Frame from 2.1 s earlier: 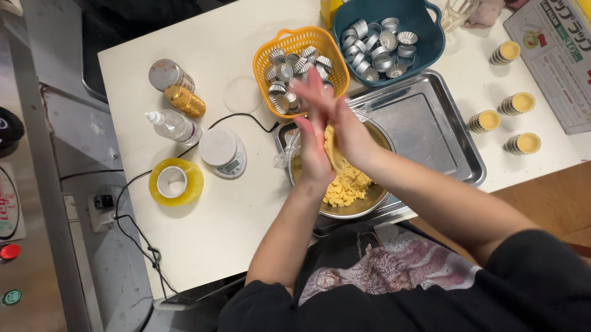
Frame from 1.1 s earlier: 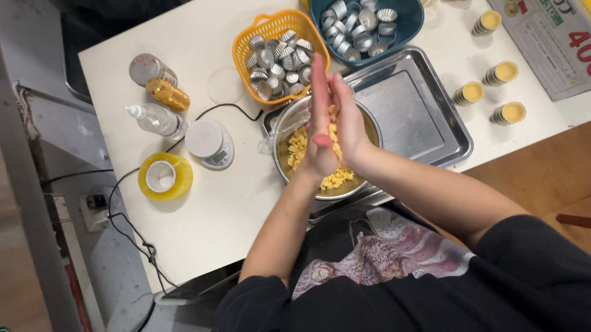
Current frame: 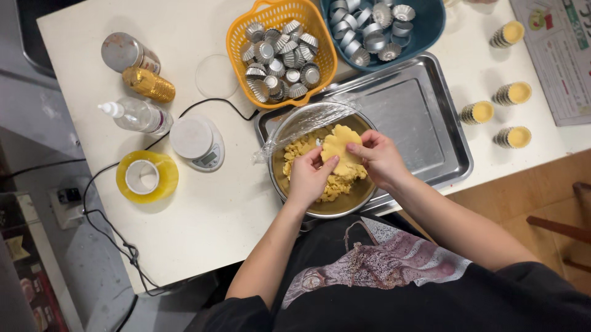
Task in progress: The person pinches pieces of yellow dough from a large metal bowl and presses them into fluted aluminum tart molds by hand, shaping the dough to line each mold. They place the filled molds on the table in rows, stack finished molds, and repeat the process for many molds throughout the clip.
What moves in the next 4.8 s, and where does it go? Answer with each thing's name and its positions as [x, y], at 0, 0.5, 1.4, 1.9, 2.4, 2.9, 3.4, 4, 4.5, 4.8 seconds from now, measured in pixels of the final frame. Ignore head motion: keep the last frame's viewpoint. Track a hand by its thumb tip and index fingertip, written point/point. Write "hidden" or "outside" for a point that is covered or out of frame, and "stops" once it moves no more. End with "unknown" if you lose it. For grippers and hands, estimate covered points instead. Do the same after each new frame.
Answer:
flattened piece of yellow dough: [342, 149] [356, 133] [356, 165] [368, 179] [365, 178] [352, 177] [333, 172] [347, 181] [333, 167] [343, 180]
fluted aluminum tart mold: [292, 76] [272, 78] hidden hidden hidden hidden hidden [345, 177] [330, 163] [340, 176]
left hand: [336, 158]/[336, 148] [281, 84]/[277, 71] [347, 158]/[349, 144] [360, 180]/[356, 161] [364, 179]/[357, 178] [343, 176]/[339, 168] [324, 173]/[319, 155] [319, 171]/[323, 170] [329, 170]/[324, 162] [327, 164]/[334, 168]
right hand: [352, 144]/[358, 144] [361, 132]/[355, 129] [358, 162]/[361, 153] [370, 178]/[364, 179] [366, 179]/[358, 177] [354, 180]/[350, 180] [343, 184]/[347, 167] [343, 182]/[341, 171] [335, 169]/[334, 173] [342, 180]/[352, 186]

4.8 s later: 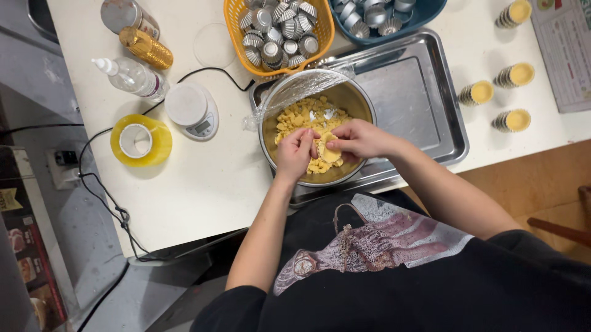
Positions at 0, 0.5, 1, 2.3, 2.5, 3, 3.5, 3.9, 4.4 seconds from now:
flattened piece of yellow dough: [329, 146] [340, 137] [341, 117] [338, 127] [336, 127] [342, 128] [341, 135] [340, 131] [339, 138]
fluted aluminum tart mold: [329, 147] [341, 138] [342, 118] [339, 128] [337, 128] [343, 129] [341, 136] [341, 132] [340, 139]
left hand: [313, 128]/[321, 134] [326, 118]/[326, 119] [341, 117]/[335, 113] [340, 129]/[336, 128] [333, 132]/[335, 135] [335, 132]/[334, 139] [342, 138]/[337, 134] [339, 136]/[329, 130] [343, 137]/[339, 138]
right hand: [327, 145]/[338, 153] [342, 134]/[336, 130] [345, 116]/[341, 110] [338, 129]/[328, 128] [340, 127]/[331, 122] [342, 125]/[340, 119] [344, 133]/[337, 131] [340, 128]/[335, 131] [342, 135]/[340, 134]

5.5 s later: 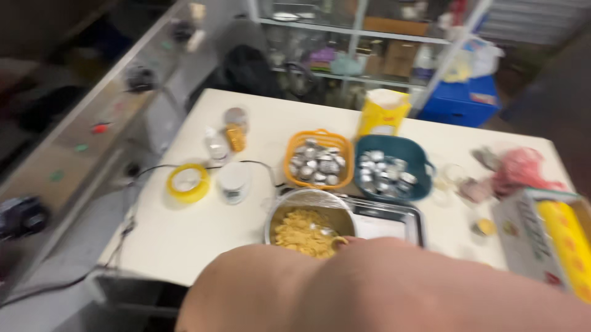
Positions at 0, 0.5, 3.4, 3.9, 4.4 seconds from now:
flattened piece of yellow dough: [339, 243] [338, 253] [336, 257] [334, 257] [321, 251]
fluted aluminum tart mold: [339, 243] [338, 254] [336, 258] [334, 258] [321, 251]
right hand: [334, 247]/[329, 246] [336, 249]/[332, 248] [338, 253]/[333, 258] [336, 253]/[330, 254] [323, 246]/[318, 252]

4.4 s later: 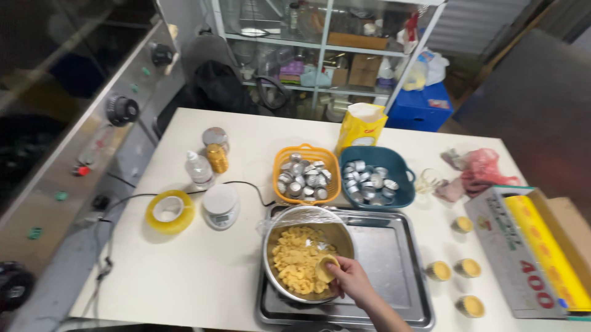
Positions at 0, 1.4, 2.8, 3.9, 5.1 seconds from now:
flattened piece of yellow dough: [327, 268] [310, 255] [312, 253] [318, 260] [316, 260]
fluted aluminum tart mold: [327, 269] [310, 255] [312, 254] [318, 261] [316, 261]
right hand: [328, 264]/[323, 270] [311, 252]/[307, 253] [313, 251]/[315, 248] [318, 260]/[317, 253] [314, 261]/[313, 253]

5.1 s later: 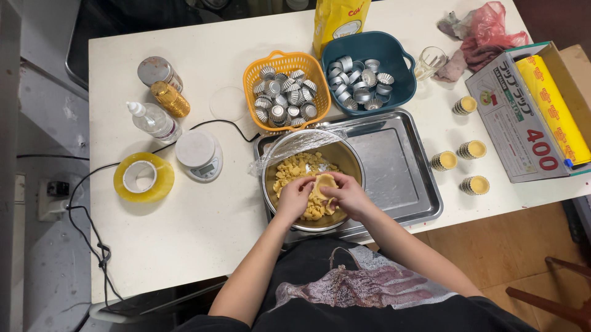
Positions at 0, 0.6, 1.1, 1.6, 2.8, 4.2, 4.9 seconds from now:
left hand: [310, 178]/[313, 182] [310, 179]/[309, 175] [318, 182]/[318, 170] [317, 182]/[317, 173] [314, 183]/[316, 183] stops

